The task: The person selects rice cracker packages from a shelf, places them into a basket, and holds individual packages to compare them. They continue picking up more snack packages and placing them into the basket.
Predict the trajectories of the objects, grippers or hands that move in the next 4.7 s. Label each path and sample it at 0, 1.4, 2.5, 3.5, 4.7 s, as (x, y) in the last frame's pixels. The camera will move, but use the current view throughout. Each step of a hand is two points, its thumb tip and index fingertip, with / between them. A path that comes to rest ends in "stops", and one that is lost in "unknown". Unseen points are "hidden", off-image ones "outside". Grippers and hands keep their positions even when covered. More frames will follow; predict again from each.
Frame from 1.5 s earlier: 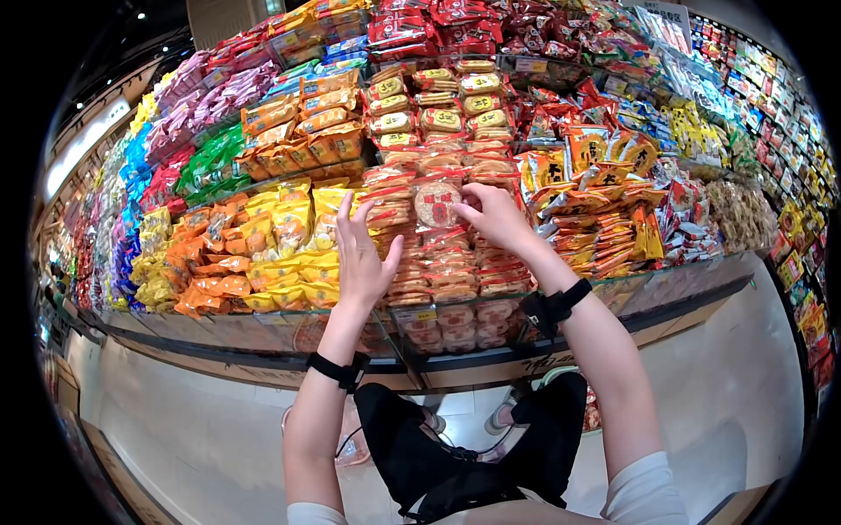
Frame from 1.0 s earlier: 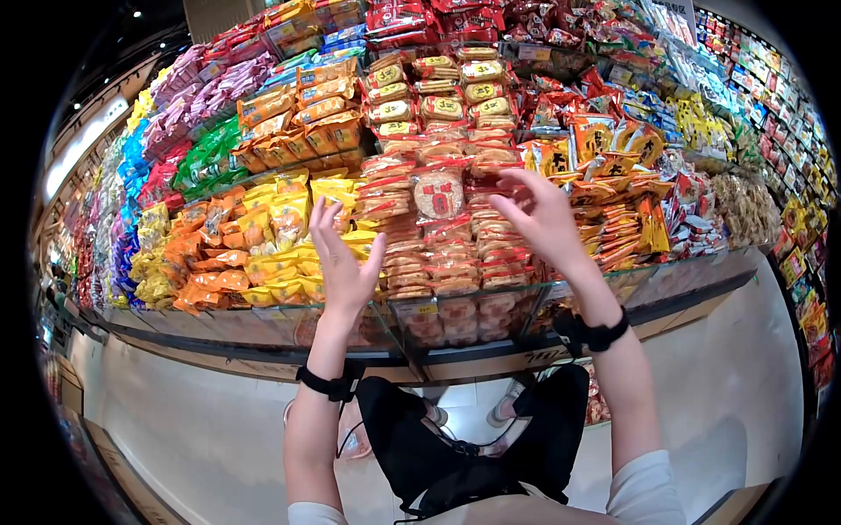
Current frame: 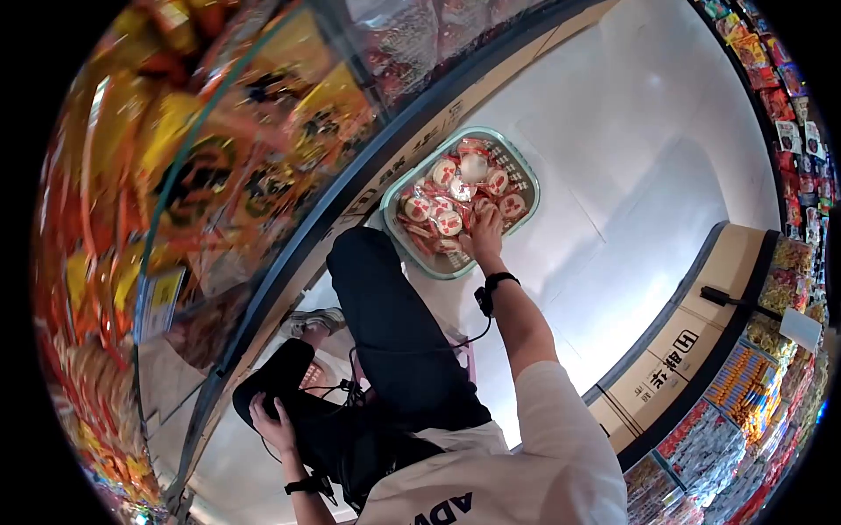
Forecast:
stack of round rice cracker packs: (484, 210) (337, 418) (274, 482) (287, 475) (245, 483)
left hand: (274, 394)/(262, 389) (359, 443)/(304, 377) (261, 498)/(238, 431) (284, 479)/(266, 424) (256, 498)/(209, 458)
right hand: (458, 238)/(488, 207) (363, 455)/(335, 403) (298, 492)/(249, 447) (310, 485)/(247, 478) (259, 522)/(172, 498)

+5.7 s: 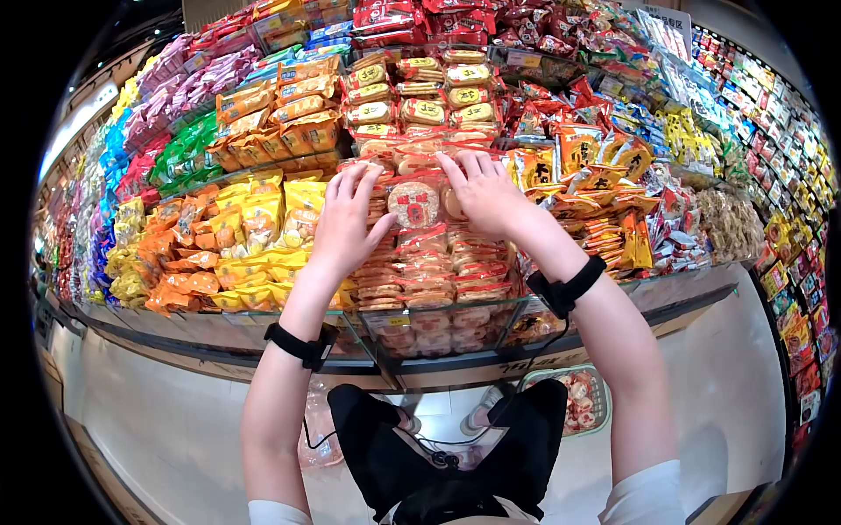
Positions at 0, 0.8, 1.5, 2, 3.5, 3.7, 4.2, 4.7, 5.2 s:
left hand: (390, 212)/(377, 164) (392, 222)/(367, 168) (430, 216)/(437, 176) (447, 216)/(448, 180) (353, 234)/(335, 197) (350, 265)/(334, 228) (428, 401)/(432, 388) (433, 418)/(434, 412) (437, 426)/(439, 420)
right hand: (471, 203)/(439, 152) (489, 196)/(485, 167) (476, 201)/(464, 156) (492, 202)/(486, 184) (433, 234)/(427, 205) (466, 289)/(461, 258) (582, 404)/(586, 399) (560, 392)/(587, 380) (563, 399)/(576, 385)

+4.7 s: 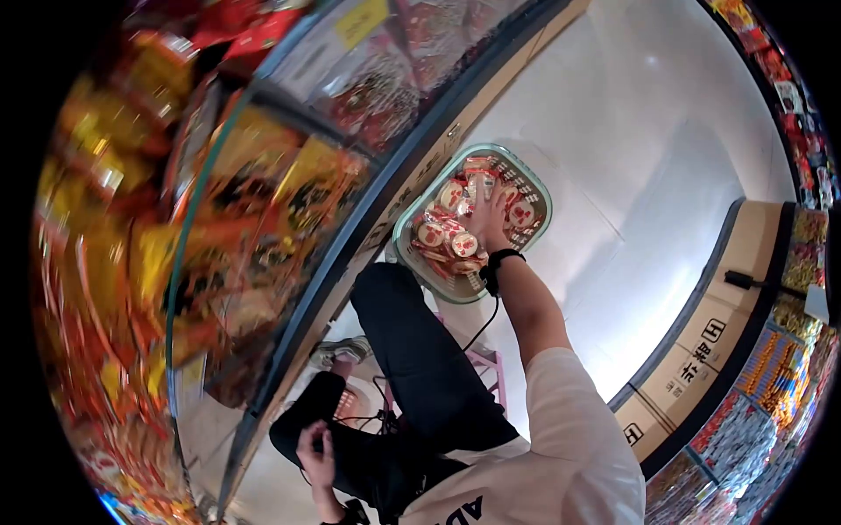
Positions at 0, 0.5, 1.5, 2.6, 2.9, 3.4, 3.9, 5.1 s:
small bunch of white rice cracker packs: hidden hidden (466, 218) (453, 210) (447, 220) (478, 216) (433, 430) (318, 485)
left hand: (326, 428)/(322, 421) (343, 417)/(340, 407) (351, 413)/(348, 405) (359, 416)/(355, 407) (358, 406)/(354, 396) (349, 408)/(345, 396) (401, 499)/(315, 416) (284, 480)/(291, 476)
right hand: (458, 212)/(482, 172) (470, 214)/(475, 182) (446, 223)/(470, 195) (432, 218)/(425, 196) (444, 226)/(439, 216) (472, 223)/(482, 201) (454, 458)/(430, 402) (319, 505)/(302, 478)

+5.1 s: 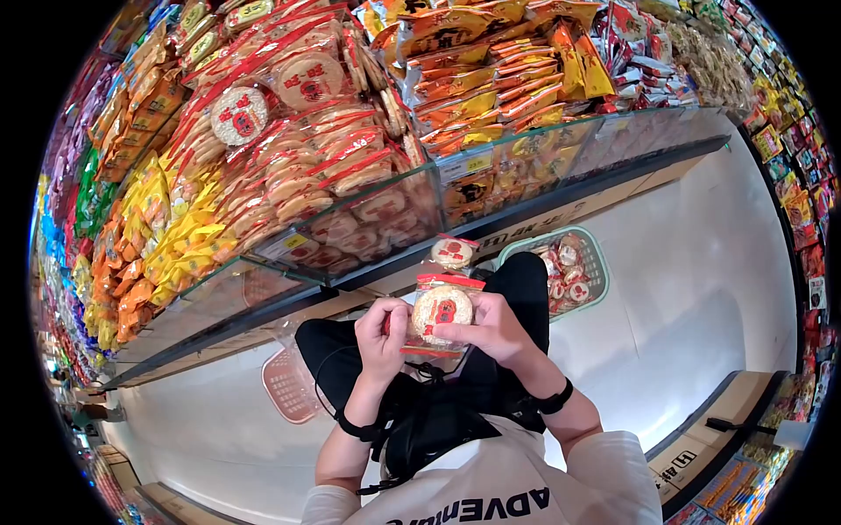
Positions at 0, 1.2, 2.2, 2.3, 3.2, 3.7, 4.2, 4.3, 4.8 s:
small bunch of white rice cracker packs: (442, 315) (361, 358) (325, 440) (330, 444) (308, 360) (329, 361) (324, 321) (331, 319) (330, 331)
red-edged round rice cracker pack: (453, 252) (453, 252) (402, 301) (410, 296) (332, 321) (463, 209) (378, 102) (376, 106) (387, 125)
left hand: (398, 302)/(403, 306) (334, 357)/(348, 343) (315, 441)/(328, 442) (320, 444)/(336, 446) (300, 358)/(297, 351) (323, 348)/(318, 339) (320, 312)/(316, 305) (324, 310)/(320, 304) (326, 323)/(319, 314)
right hand: (437, 327)/(431, 303) (364, 353)/(357, 325) (409, 325)/(402, 293) (416, 317)/(409, 290) (347, 335)/(344, 322) (488, 233)/(493, 208) (386, 128)/(387, 84) (385, 125)/(385, 91) (377, 163)/(377, 76)

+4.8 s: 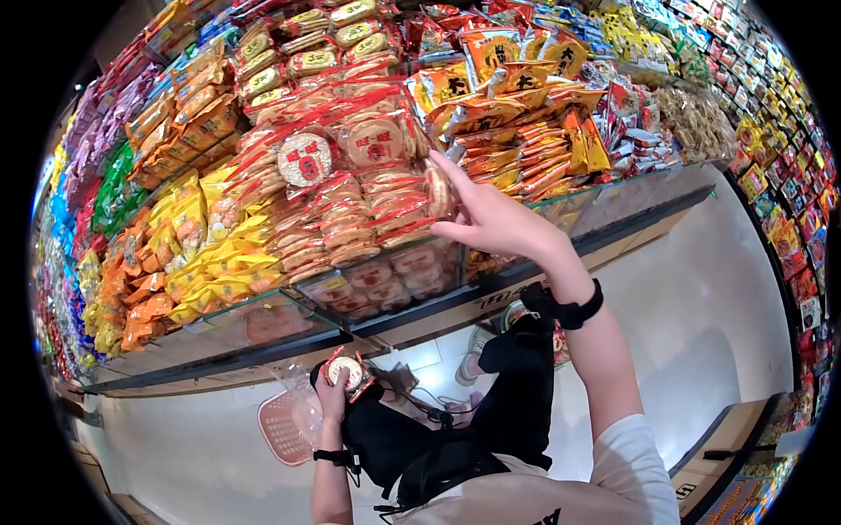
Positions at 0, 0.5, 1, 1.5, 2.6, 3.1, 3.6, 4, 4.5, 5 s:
small bunch of white rice cracker packs: (346, 373) (388, 366) (394, 373) (394, 380) (400, 384) (398, 379) (398, 366) (421, 326) (412, 291) (440, 309)
red-edged round rice cracker pack: (439, 192) (435, 189) (462, 184) (430, 163) (430, 180) (431, 178) (436, 190) stops
red-edged round rice cracker pack: hidden hidden hidden hidden hidden hidden hidden hidden (517, 197) (495, 167)
left hand: (343, 364)/(335, 356) (387, 359)/(378, 346) (397, 366)/(389, 355) (394, 373)/(388, 362) (401, 379)/(395, 367) (401, 376)/(394, 363) (398, 358)/(389, 339) (421, 328)/(400, 295) (383, 283)/(390, 274) (415, 297)/(423, 289)
right hand: (429, 222)/(430, 148) (431, 207)/(436, 185) (470, 176)/(487, 151) (432, 177)/(431, 179) (441, 213)/(425, 177) (440, 218)/(424, 179) (461, 222)/(460, 160) (433, 359)/(426, 297) (507, 210)/(505, 180) (494, 169)/(499, 139)

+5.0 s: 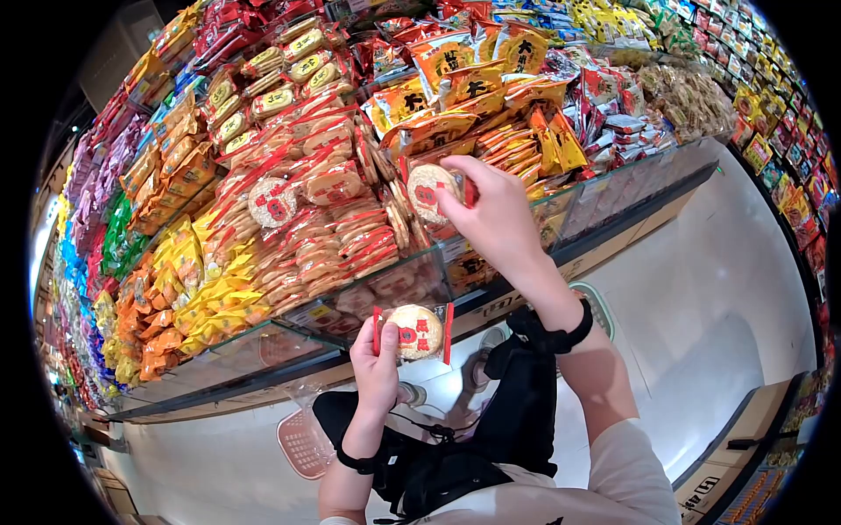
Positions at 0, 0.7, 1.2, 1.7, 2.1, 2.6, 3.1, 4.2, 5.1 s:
small bunch of white rice cracker packs: (414, 332) (416, 346) (420, 344) (399, 266) (386, 154) (373, 147) (375, 162) hidden hidden
red-edged round rice cracker pack: (432, 193) (386, 191) (383, 210) (383, 210) hidden hidden hidden hidden hidden
left hand: (387, 322)/(397, 313) (394, 335)/(402, 328) (397, 334)/(407, 326) (365, 276)/(373, 256) (349, 221)/(331, 184) (332, 216)/(321, 176) (340, 222)/(328, 187) (375, 352)/(378, 340) (410, 402)/(411, 398)
right hand: (445, 191)/(447, 157) (387, 187)/(399, 182) (386, 194)/(405, 178) (405, 274)/(406, 222) (378, 150)/(396, 122) (369, 155)/(383, 137) (367, 174)/(380, 167) (562, 310)/(568, 307) (556, 312)/(565, 307)

